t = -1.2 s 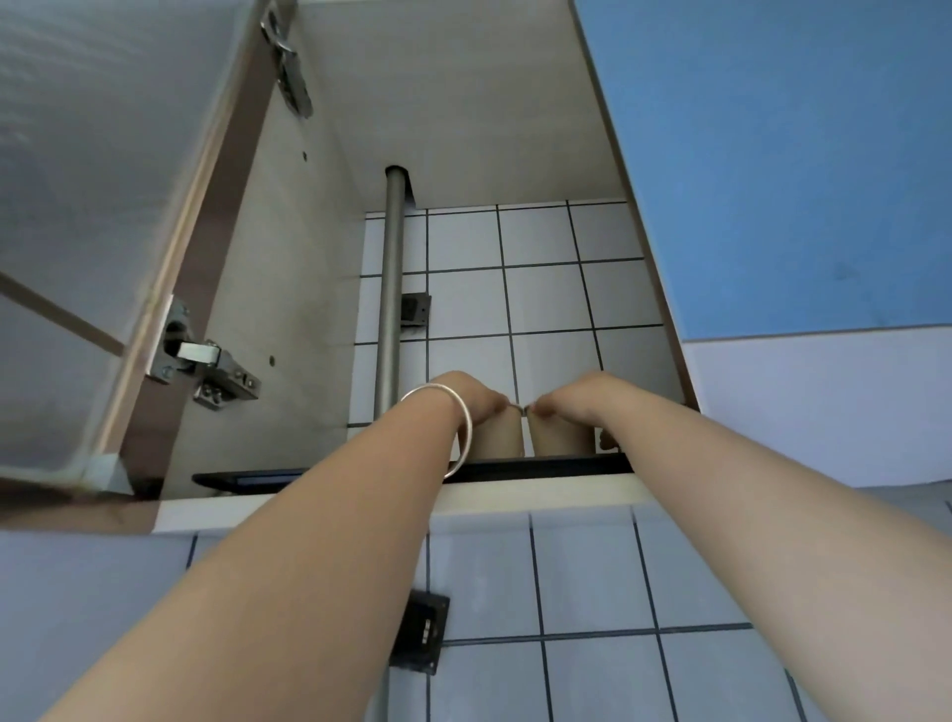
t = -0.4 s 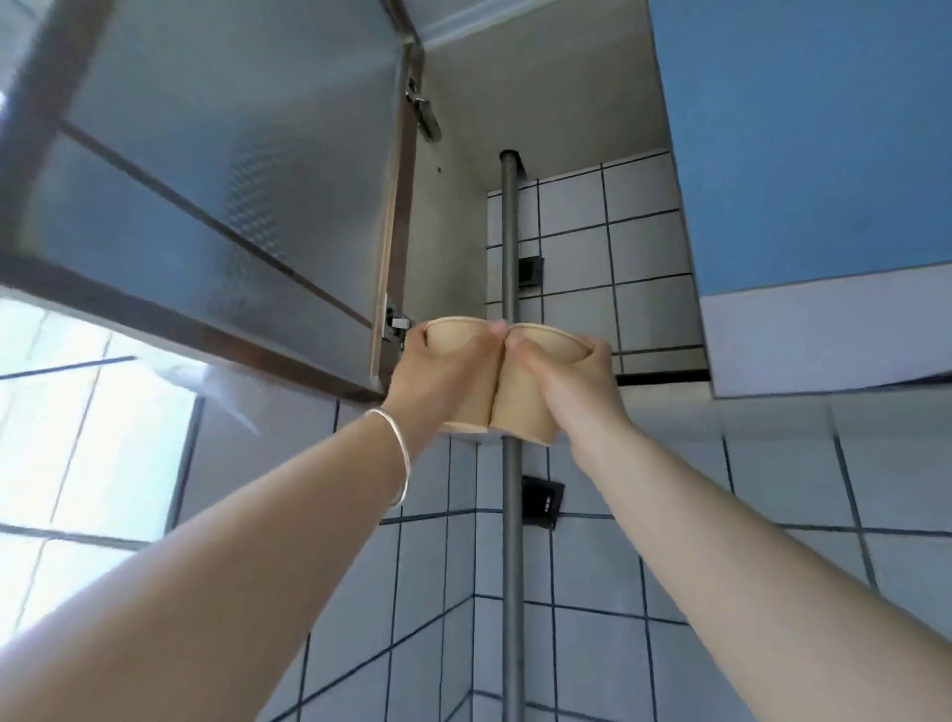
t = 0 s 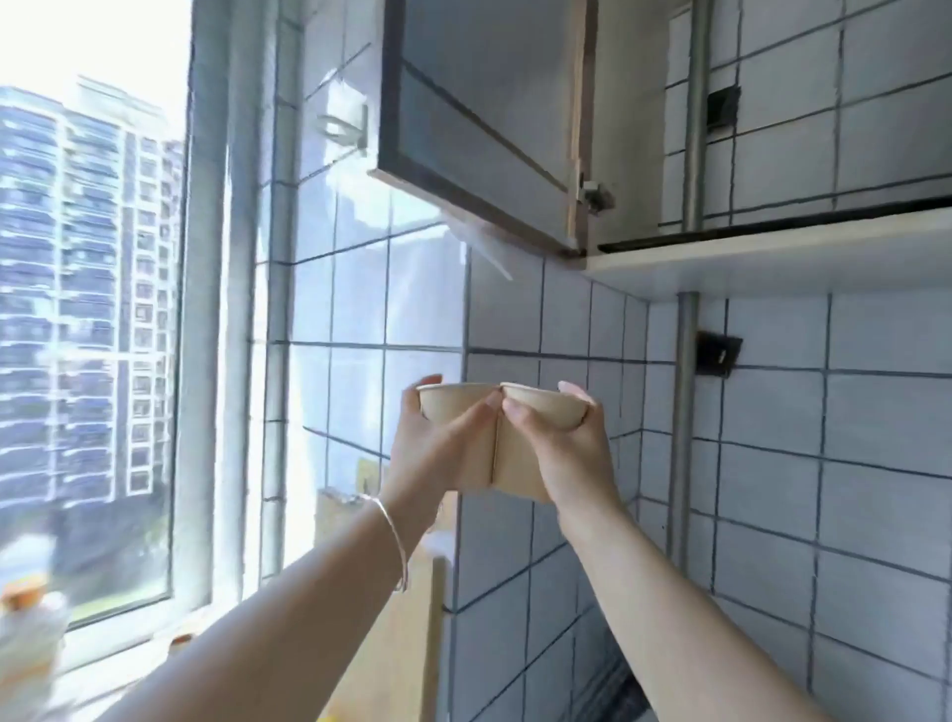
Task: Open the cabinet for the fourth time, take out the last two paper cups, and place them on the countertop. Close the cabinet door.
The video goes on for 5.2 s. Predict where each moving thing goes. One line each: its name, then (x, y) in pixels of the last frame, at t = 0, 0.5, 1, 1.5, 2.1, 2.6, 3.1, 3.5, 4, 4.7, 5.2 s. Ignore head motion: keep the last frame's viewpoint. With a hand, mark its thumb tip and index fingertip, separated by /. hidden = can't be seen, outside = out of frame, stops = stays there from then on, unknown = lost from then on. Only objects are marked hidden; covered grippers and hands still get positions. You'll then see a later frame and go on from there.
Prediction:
brown paper cup: (460, 433) outside hidden hidden hidden hidden hidden hidden hidden hidden hidden
brown paper cup: (533, 439) outside hidden hidden hidden hidden hidden hidden hidden hidden hidden
left hand: (500, 390)/(451, 372) outside unknown
right hand: (510, 396)/(559, 375) outside unknown

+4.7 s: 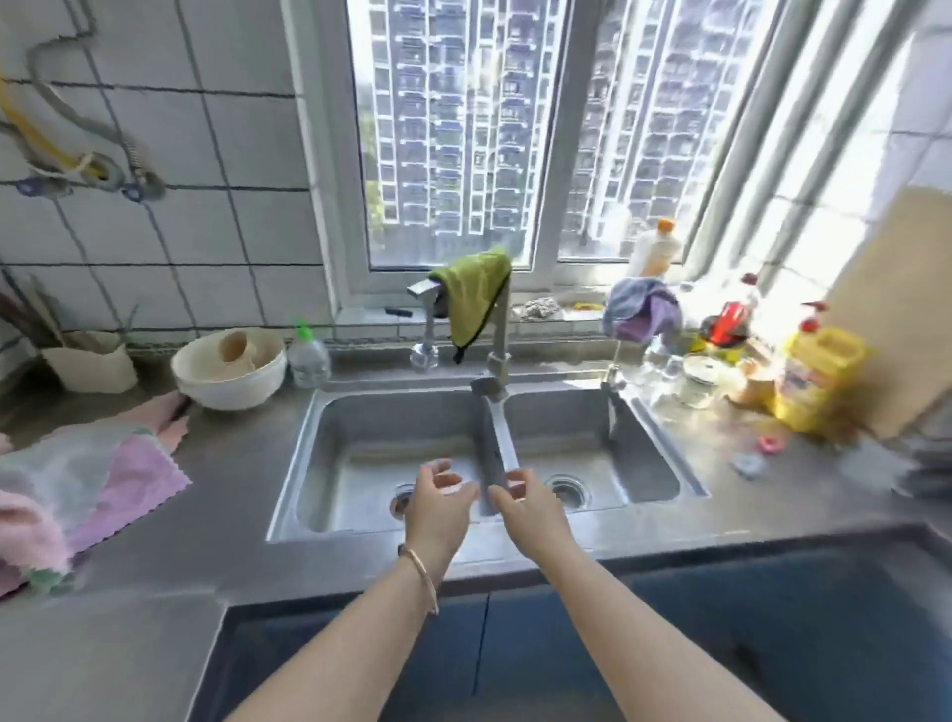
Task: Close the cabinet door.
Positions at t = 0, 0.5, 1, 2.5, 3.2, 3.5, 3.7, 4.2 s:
left hand: (470, 491)/(453, 471) (900, 342)/(844, 321) outside outside outside outside outside outside
right hand: (488, 489)/(499, 477) (942, 329)/(950, 320) outside outside outside outside outside outside

